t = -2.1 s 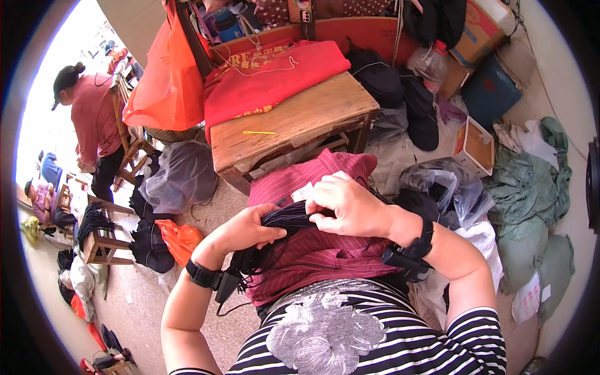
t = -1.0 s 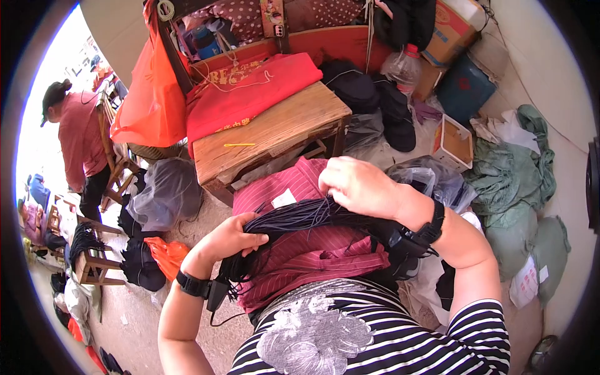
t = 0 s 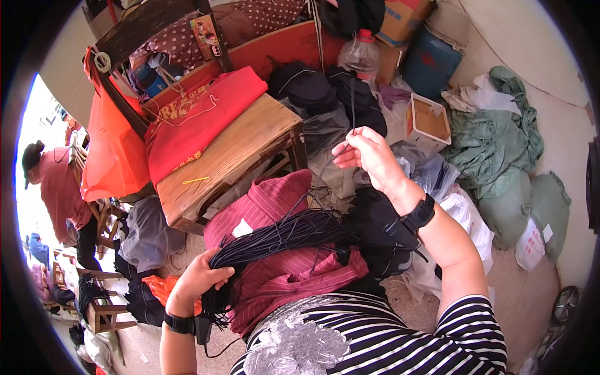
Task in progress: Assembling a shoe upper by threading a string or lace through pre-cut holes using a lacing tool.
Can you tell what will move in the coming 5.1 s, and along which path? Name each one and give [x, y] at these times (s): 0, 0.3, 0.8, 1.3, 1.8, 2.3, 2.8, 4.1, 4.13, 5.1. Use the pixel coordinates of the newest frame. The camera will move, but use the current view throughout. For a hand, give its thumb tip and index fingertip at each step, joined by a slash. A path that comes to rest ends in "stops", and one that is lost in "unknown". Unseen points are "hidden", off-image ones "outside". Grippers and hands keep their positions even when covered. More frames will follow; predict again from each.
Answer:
bundle of dark navy cords: [281, 235] [282, 236] [275, 240] [254, 253] [232, 237] [212, 201] [238, 231] [291, 277] [291, 277] [278, 285]
left hand: [234, 271]/[230, 257] [233, 271]/[230, 257] [233, 272]/[230, 258] [233, 284]/[227, 262] [207, 276]/[190, 236] [170, 247]/[167, 236] [186, 268]/[180, 248] [263, 277]/[253, 277] [255, 277]/[249, 280] [181, 295]/[192, 298]
right hand: [347, 136]/[345, 140] [351, 137]/[349, 140] [304, 212]/[297, 206] [296, 246]/[274, 206] [289, 241]/[269, 202] [276, 205]/[292, 199] [306, 203]/[294, 183] [333, 249]/[316, 243] [333, 248]/[315, 242] [335, 243]/[320, 237]

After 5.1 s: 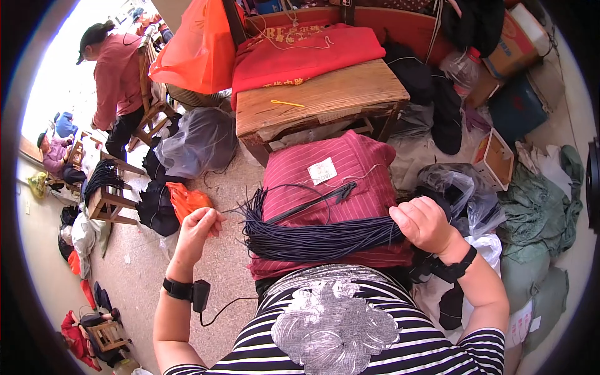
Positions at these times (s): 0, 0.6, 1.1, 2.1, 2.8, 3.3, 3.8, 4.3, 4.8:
bundle of dark navy cords: [328, 240] [323, 241] [346, 246] [365, 215] [369, 168] [363, 169] [332, 175] [345, 173] [326, 203]
left hand: [212, 211]/[222, 219] [153, 177]/[161, 159] [465, 162]/[474, 165] [370, 245]/[366, 197] [318, 203]/[310, 204] [314, 196]/[301, 202] [312, 203]/[319, 206] [311, 204]/[320, 207] [329, 229]/[331, 223]
right hand: [400, 223]/[393, 210] [398, 221]/[390, 209] [388, 225]/[376, 222] [381, 201]/[376, 182] [415, 194]/[419, 173] [410, 195]/[415, 168] [360, 189]/[361, 180] [395, 186]/[398, 181] [343, 206]/[341, 194]

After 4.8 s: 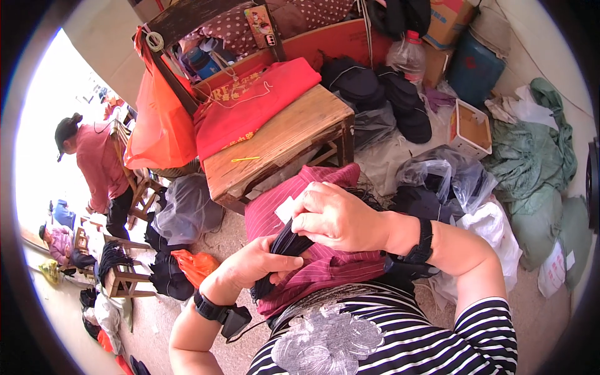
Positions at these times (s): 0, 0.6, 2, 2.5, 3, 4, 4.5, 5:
bundle of dark navy cords: [292, 239] [307, 228] [297, 229] [295, 227] [308, 220] [321, 218] [336, 209] [336, 209]
left hand: [302, 261]/[306, 254] [309, 265]/[301, 256] [297, 242]/[297, 247] [295, 244]/[301, 246] [286, 246]/[293, 252] [310, 239]/[293, 205] [335, 223]/[344, 226] [298, 212]/[305, 193]
right hand: [307, 238]/[300, 229] [333, 263]/[328, 256] [448, 210]/[431, 211] [541, 105]/[526, 138] [499, 114]/[474, 97] [418, 157]/[416, 158] [399, 148]/[401, 148] [298, 223]/[296, 222]

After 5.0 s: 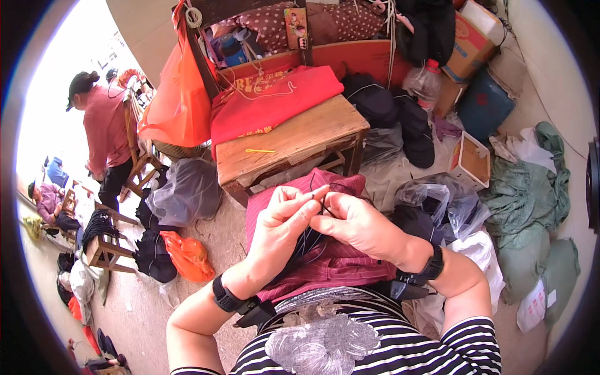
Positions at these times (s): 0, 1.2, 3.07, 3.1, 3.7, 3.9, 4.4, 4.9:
bundle of dark navy cords: [307, 242] [328, 220] stops
left hand: [312, 206]/[320, 190] [319, 246]/[300, 216] [320, 247]/[317, 250] [321, 247]/[317, 250] [320, 247]/[319, 245] [324, 249]/[324, 245] [319, 245]/[328, 241] [327, 250]/[324, 248]
right hand: [311, 215]/[307, 215] [382, 241]/[359, 256] [325, 256]/[328, 258] [321, 258]/[325, 262] [323, 240]/[321, 258] [327, 232]/[328, 251] [350, 230]/[343, 235] [345, 230]/[348, 224]

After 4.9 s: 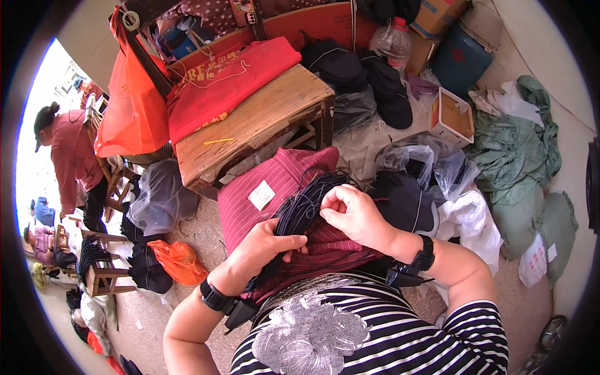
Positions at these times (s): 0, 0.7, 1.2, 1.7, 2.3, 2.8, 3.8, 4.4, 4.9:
bundle of dark navy cords: [302, 208] [301, 207] [297, 209] [302, 204] [306, 203] [271, 208] [266, 157] [302, 185] [314, 165]
left hand: [306, 239]/[303, 235] [300, 235]/[298, 238] [296, 233]/[294, 238] [294, 234]/[299, 237] [291, 240]/[296, 239] [262, 247]/[272, 237] [187, 238]/[184, 227] [222, 236]/[211, 225] [314, 231]/[325, 192]
right hand: [322, 213]/[325, 205] [325, 216]/[326, 204] [322, 216]/[319, 210] [362, 168]/[364, 165] [376, 165]/[380, 149] [298, 203]/[292, 186] [378, 84]/[364, 59] [401, 125]/[382, 109] [387, 117]/[382, 105]

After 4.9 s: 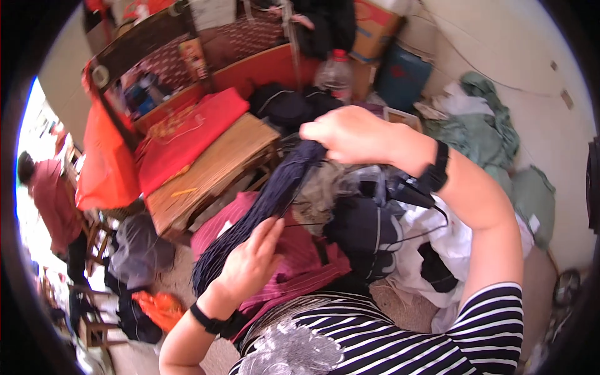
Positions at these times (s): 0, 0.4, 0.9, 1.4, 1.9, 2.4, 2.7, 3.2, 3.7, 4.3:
bundle of dark navy cords: [267, 202] [270, 194] [270, 214] [265, 215] [295, 192] [305, 198] [285, 205] [247, 200] [285, 168] [366, 190]
left hand: [279, 260]/[281, 223] [293, 262]/[295, 225] [202, 299]/[206, 297] [222, 259]/[212, 247] [257, 236]/[246, 221] [233, 238]/[226, 228] [221, 246]/[211, 233] [175, 248]/[169, 228] [182, 230]/[179, 215] [263, 201]/[267, 179]
right hand: [325, 149]/[318, 140] [315, 143]/[305, 134] [336, 151]/[326, 142] [341, 154]/[331, 145] [340, 166]/[331, 151] [378, 179]/[370, 159] [374, 180]/[368, 161] [337, 170]/[331, 154] [363, 148]/[359, 129] [440, 194]/[438, 179]

